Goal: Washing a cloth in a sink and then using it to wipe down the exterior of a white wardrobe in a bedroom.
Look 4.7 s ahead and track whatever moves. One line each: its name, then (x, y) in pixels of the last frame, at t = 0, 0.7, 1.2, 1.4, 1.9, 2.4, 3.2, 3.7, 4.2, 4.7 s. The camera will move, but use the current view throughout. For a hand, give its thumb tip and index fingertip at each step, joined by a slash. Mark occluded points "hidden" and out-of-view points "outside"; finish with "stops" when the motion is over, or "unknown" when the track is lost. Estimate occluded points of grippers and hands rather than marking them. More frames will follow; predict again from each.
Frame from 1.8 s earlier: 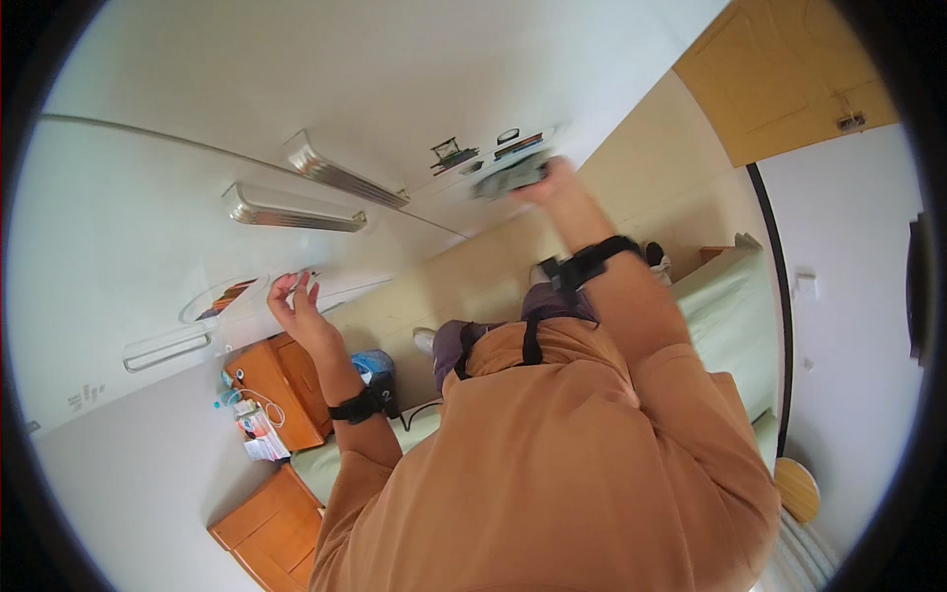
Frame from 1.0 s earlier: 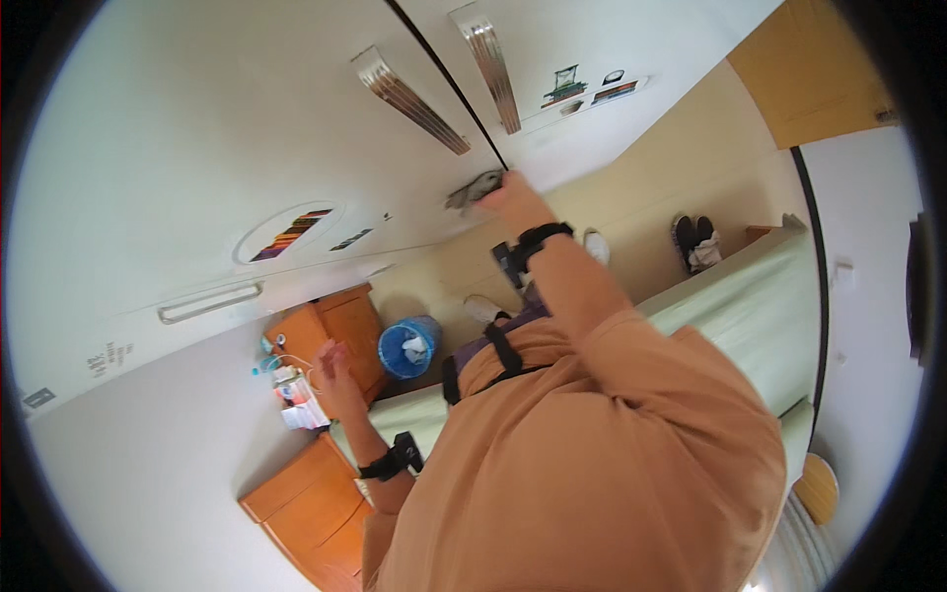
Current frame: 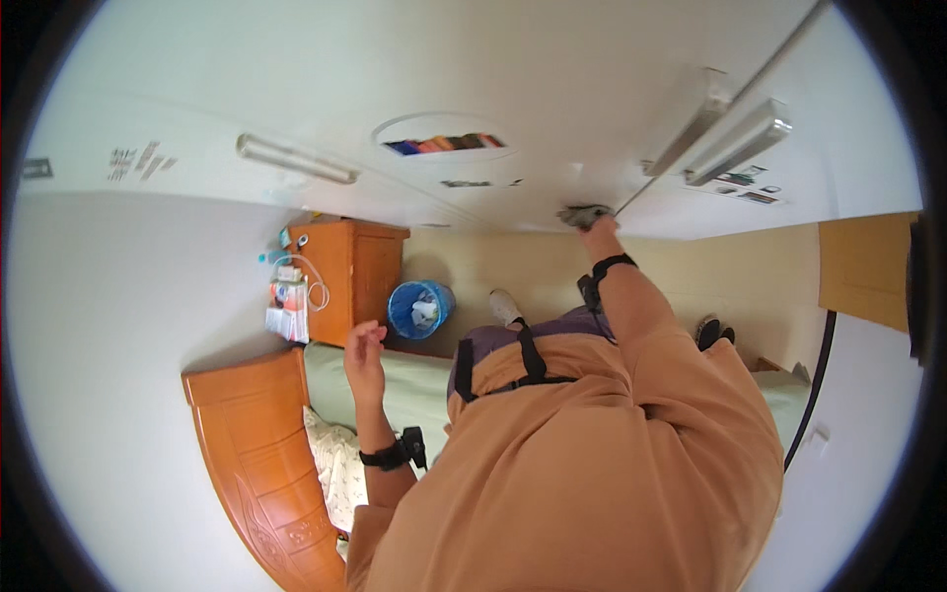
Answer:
grey-green cleaning cloth: (584, 216) (665, 249) (577, 242) (506, 226) (544, 293) (531, 271) (608, 265) (549, 258) (587, 307) (531, 299)
left hand: (373, 331)/(374, 322) (642, 271)/(640, 217) (564, 295)/(593, 245) (522, 287)/(536, 241) (452, 260)/(454, 242) (428, 240)/(413, 226) (489, 256)/(493, 243) (474, 229)/(497, 215) (582, 271)/(577, 248) (506, 299)/(511, 281)
right hand: (607, 208)/(595, 204) (712, 221)/(674, 220) (586, 281)/(606, 240) (529, 251)/(544, 223) (655, 197)/(636, 184) (640, 222)/(670, 181) (710, 272)/(714, 260) (634, 277)/(623, 262) (613, 291)/(595, 278) (586, 287)/(541, 267)

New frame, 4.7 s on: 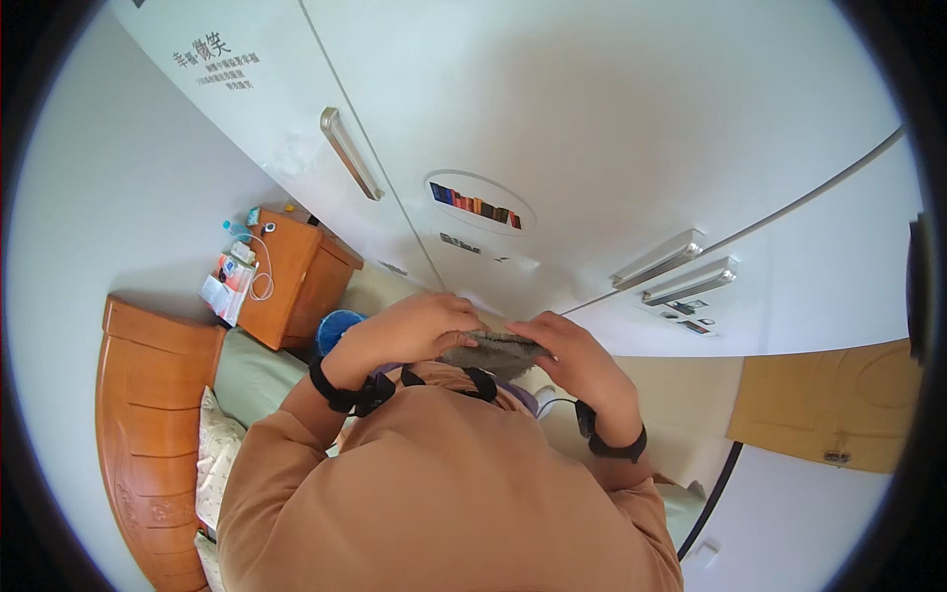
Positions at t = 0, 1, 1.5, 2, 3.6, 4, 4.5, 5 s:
grey-green cleaning cloth: (494, 352) (540, 365) (279, 96) (502, 156) (581, 184) (444, 228) (432, 230) (578, 282)
left hand: (472, 346)/(481, 333) (511, 363)/(536, 338) (274, 183)/(254, 105) (509, 192)/(513, 169) (594, 224)/(621, 189) (444, 245)/(473, 238) (442, 233)/(428, 218) (562, 263)/(578, 255)
right hand: (542, 356)/(513, 328) (559, 317)/(556, 303) (579, 337)/(579, 330) (651, 381)/(652, 372) (642, 405)/(643, 399) (571, 379)/(573, 372) (585, 384)/(585, 376) (672, 412)/(673, 407)

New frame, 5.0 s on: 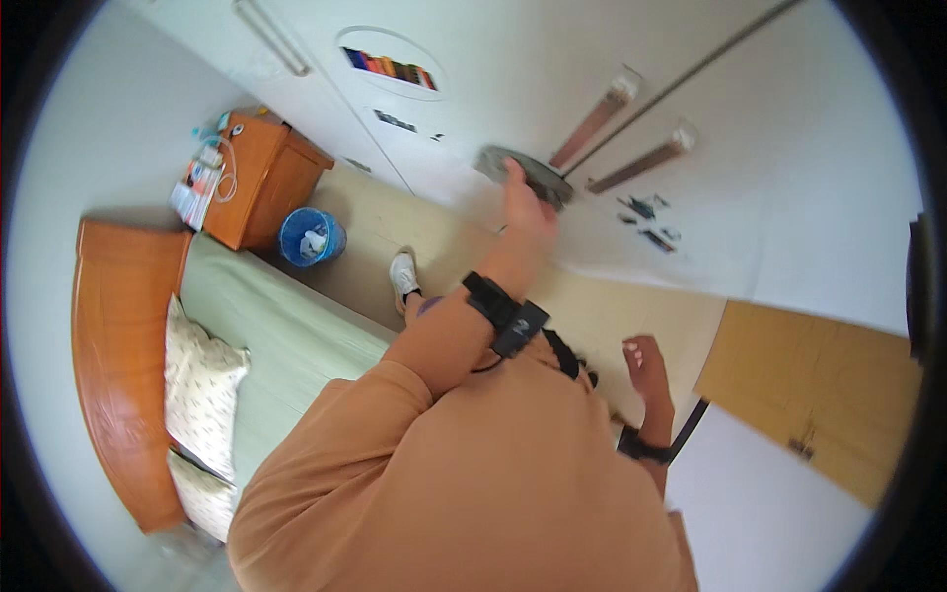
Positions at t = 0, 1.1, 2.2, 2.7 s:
grey-green cleaning cloth: (525, 176) (378, 146) (610, 261) (382, 151)
left hand: (506, 152)/(529, 148) (356, 124)/(382, 122) (587, 238)/(595, 241) (361, 134)/(368, 133)
right hand: (627, 348)/(628, 342) (556, 313)/(556, 305) (657, 376)/(656, 369) (598, 294)/(597, 287)

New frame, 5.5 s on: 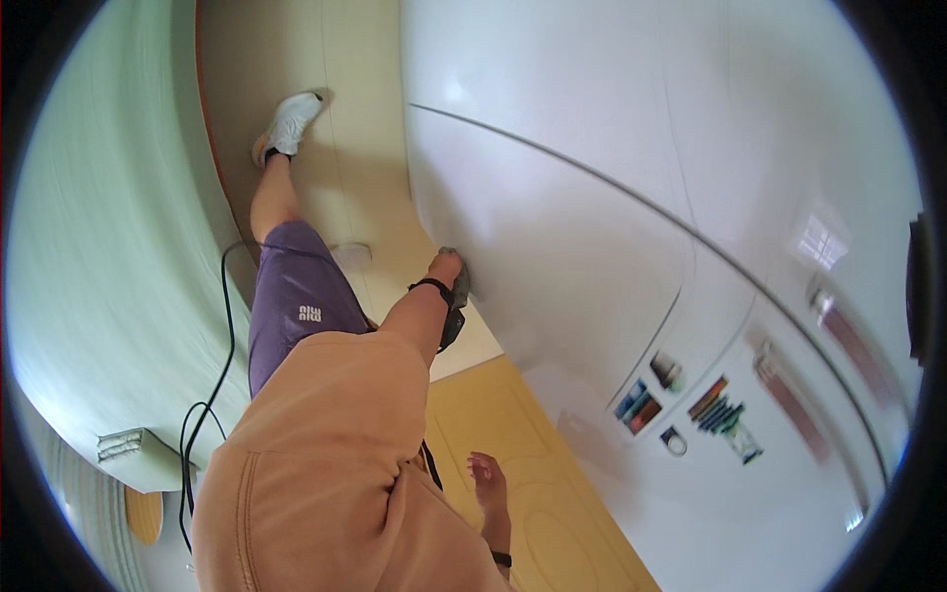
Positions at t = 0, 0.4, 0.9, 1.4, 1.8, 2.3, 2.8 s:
grey-green cleaning cloth: (457, 277) (453, 11) hidden hidden hidden hidden hidden
left hand: (451, 243)/(448, 253) outside/(438, 1) unknown
right hand: (474, 460)/(472, 454) (446, 413)/(444, 404) (405, 62)/(413, 46) unknown

